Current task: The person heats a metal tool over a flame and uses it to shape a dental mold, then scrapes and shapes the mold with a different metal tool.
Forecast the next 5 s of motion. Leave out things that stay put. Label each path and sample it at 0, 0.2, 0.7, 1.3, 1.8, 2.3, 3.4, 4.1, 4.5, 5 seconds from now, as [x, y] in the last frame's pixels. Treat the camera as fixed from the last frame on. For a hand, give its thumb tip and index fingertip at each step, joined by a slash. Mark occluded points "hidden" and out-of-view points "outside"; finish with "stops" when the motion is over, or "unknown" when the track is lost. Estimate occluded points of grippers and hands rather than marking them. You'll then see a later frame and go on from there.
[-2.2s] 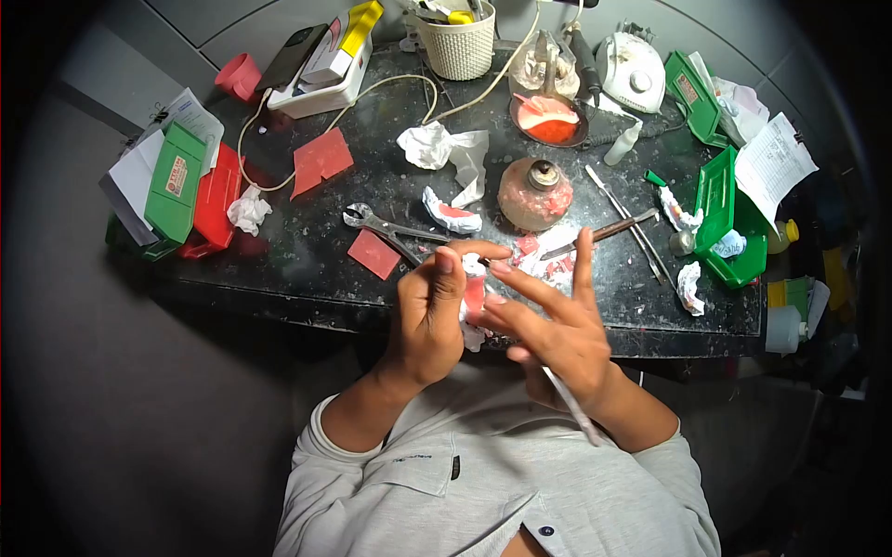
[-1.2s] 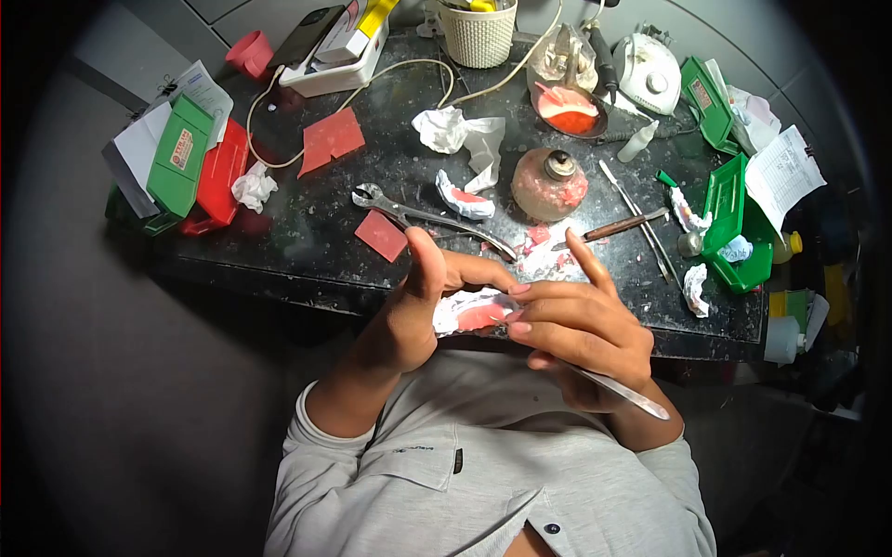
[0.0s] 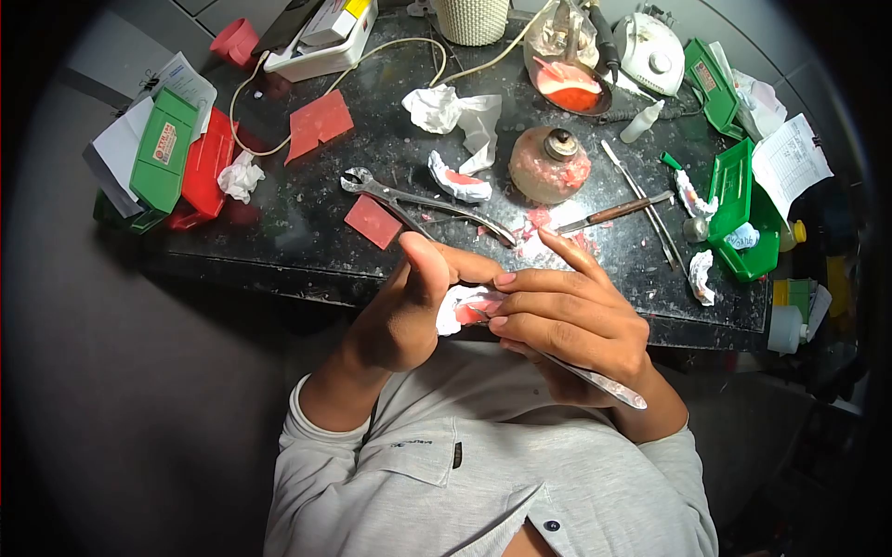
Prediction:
white dental cast with pink wax: [467, 309] [469, 308] [470, 307] [469, 307] [467, 307] [471, 305] [458, 297] [457, 295] [476, 286] [480, 285]
slim metal wax carver: [564, 363] [569, 362] [578, 361] [572, 364] [564, 365] [568, 359] [574, 350] [565, 344] [580, 335] [570, 338]
left hand: [402, 241]/[513, 287] [403, 239]/[511, 287] [405, 243]/[509, 286] [401, 272]/[516, 286] [398, 273]/[515, 283] [409, 260]/[514, 284] [373, 199]/[510, 290] [392, 202]/[498, 281] [435, 216]/[503, 242] [439, 220]/[506, 266]
right hand: [502, 339]/[503, 321] [507, 336]/[508, 319] [519, 330]/[512, 319] [506, 331]/[509, 317] [501, 335]/[503, 318] [510, 329]/[505, 318] [509, 323]/[509, 307] [504, 318]/[501, 305] [518, 313]/[520, 297] [515, 313]/[517, 296]

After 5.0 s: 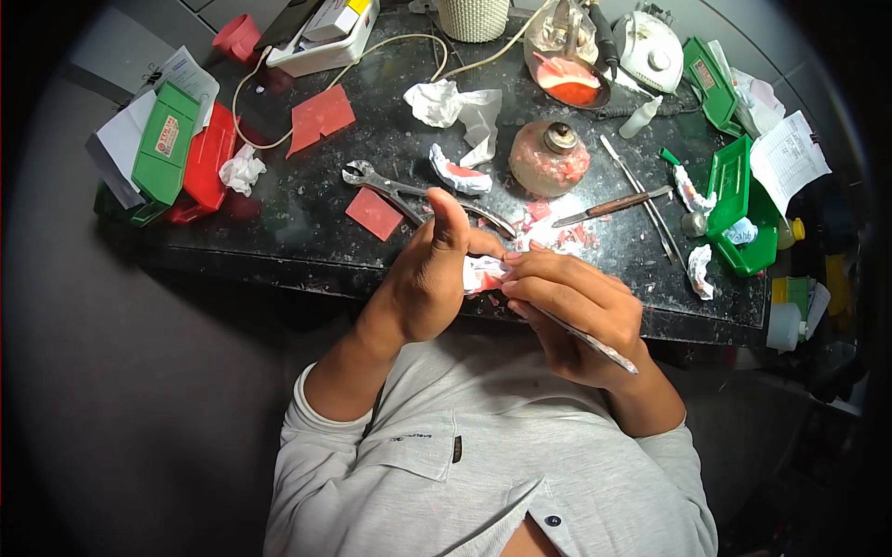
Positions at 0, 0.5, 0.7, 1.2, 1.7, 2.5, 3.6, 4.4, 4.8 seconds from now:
white dental cast with pink wax: [481, 274] [482, 274] [485, 276] [485, 278] [485, 277] [476, 282] [469, 281] [465, 279] [459, 277]
slim metal wax carver: [570, 327] [571, 328] [571, 328] [569, 335] [568, 333] [564, 350] [556, 356] [550, 353] [548, 343]
left hand: [440, 208]/[506, 258] [436, 218]/[503, 262] [440, 234]/[497, 260] [447, 243]/[502, 259] [441, 228]/[505, 260] [399, 293]/[509, 247] [350, 292]/[496, 234] [332, 273]/[492, 232] [327, 247]/[490, 228]
right hand: [515, 303]/[517, 284] [528, 294]/[523, 285] [528, 294]/[523, 286] [529, 297]/[522, 286] [528, 293]/[521, 284] [517, 297]/[518, 282] [503, 308]/[498, 299] [498, 321]/[496, 297] [490, 312]/[487, 303]

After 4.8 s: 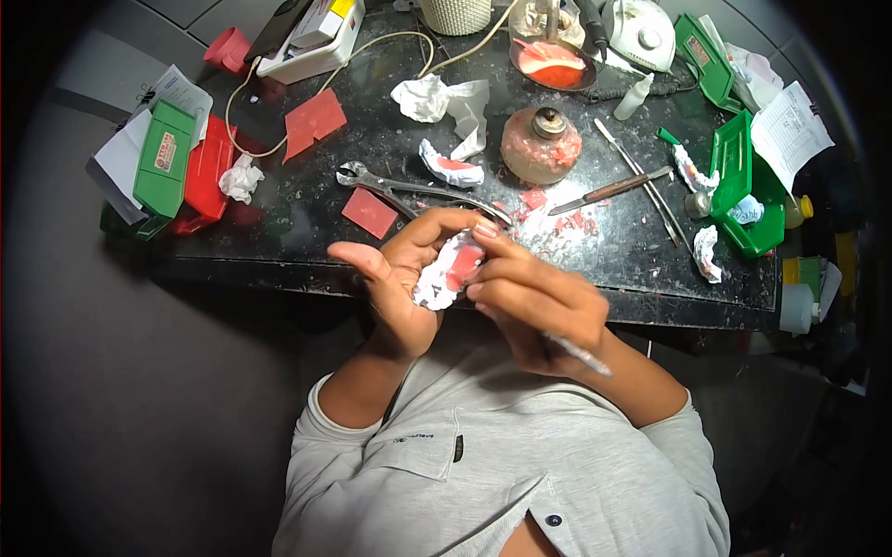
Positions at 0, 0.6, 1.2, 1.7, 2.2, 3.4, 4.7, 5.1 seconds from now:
white dental cast with pink wax: [449, 270] [444, 261] [452, 260] [454, 271] [467, 259] [459, 256] [479, 254] [477, 257]
slim metal wax carver: [545, 334] [538, 336] [548, 317] [651, 236] [585, 325] [656, 254] [576, 354] [576, 355]
left hand: [316, 249]/[481, 219] [320, 228]/[473, 216] [327, 267]/[482, 213] [467, 353]/[475, 209] [366, 201]/[500, 225] [462, 232]/[472, 179] [491, 264]/[438, 249] [492, 266]/[443, 253]
right hand: [485, 305]/[479, 295] [488, 294]/[475, 287] [490, 284]/[477, 278] [590, 232]/[587, 227] [527, 284]/[518, 263] [612, 213]/[600, 181] [528, 310]/[522, 273] [527, 299]/[518, 272]

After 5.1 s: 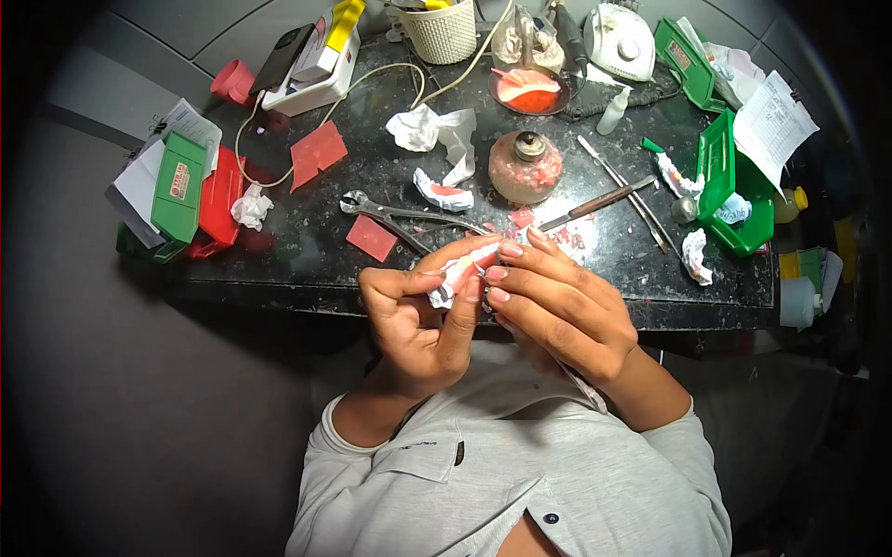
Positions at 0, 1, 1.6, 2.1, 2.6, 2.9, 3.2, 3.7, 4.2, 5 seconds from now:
slim metal wax carver: [556, 359] [563, 348] [553, 348] [557, 345] [556, 341] [555, 338] [585, 312] [586, 294] [559, 370] [553, 374]
left hand: [476, 282]/[431, 272] [482, 276]/[437, 275] [475, 279]/[437, 266] [474, 279]/[432, 261] [472, 277]/[432, 261] [475, 277]/[438, 260] [466, 276]/[438, 242] [461, 284]/[431, 248] [480, 302]/[432, 279] [483, 299]/[433, 272]
right hand: [509, 311]/[497, 286] [505, 298]/[504, 279] [509, 301]/[504, 276] [507, 296]/[503, 270] [512, 288]/[505, 268] [510, 285]/[505, 266] [525, 272]/[519, 247] [534, 263]/[517, 225] [493, 333]/[494, 309] [486, 341]/[484, 313]

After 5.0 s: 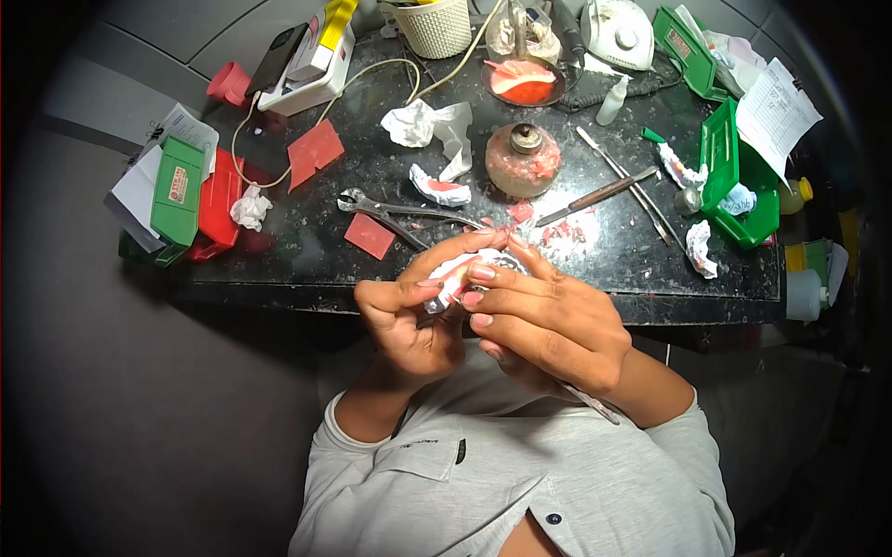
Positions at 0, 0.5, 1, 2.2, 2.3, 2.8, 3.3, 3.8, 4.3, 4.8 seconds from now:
slim metal wax carver: [551, 373] [552, 368] [554, 361] [563, 352] [564, 351] [562, 350] [562, 347] [579, 326] [575, 345] [563, 354]
left hand: [479, 296]/[427, 270] [475, 299]/[427, 277] [473, 295]/[432, 268] [475, 288]/[431, 271] [478, 289]/[431, 272] [477, 294]/[430, 264] [474, 297]/[430, 260] [474, 291]/[438, 248] [465, 293]/[428, 259] [469, 296]/[432, 264]
right hand: [482, 339]/[479, 312] [493, 327]/[488, 297] [500, 315]/[489, 284] [488, 313]/[489, 288] [488, 309]/[489, 288] [494, 300]/[497, 278] [495, 298]/[503, 273] [501, 308]/[499, 252] [508, 304]/[505, 272] [497, 309]/[495, 284]

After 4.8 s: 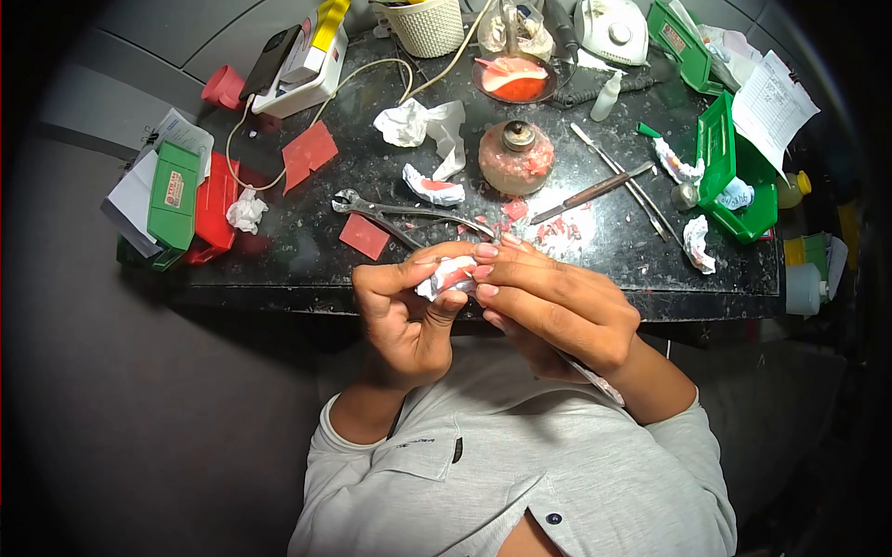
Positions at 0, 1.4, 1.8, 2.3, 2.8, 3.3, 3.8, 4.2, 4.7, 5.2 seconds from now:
white dental cast with pink wax: [453, 277] [465, 297] [451, 305] [447, 314] [447, 315] [447, 315] [448, 314] [447, 314] [439, 310] [442, 308]
slim metal wax carver: [557, 352] [574, 319] [571, 307] [573, 311] [573, 309] [573, 307] [572, 294] [576, 293] [589, 306] [561, 339]
left hand: [462, 295]/[424, 264] [428, 281]/[434, 237] [411, 277]/[438, 238] [411, 272]/[448, 249] [410, 272]/[448, 250] [409, 274]/[449, 251] [408, 272]/[448, 248] [409, 272]/[449, 248] [409, 269]/[449, 246] [423, 260]/[479, 253]
right hand: [491, 309]/[487, 283] [512, 304]/[496, 238] [505, 306]/[502, 273] [500, 307]/[498, 293] unknown

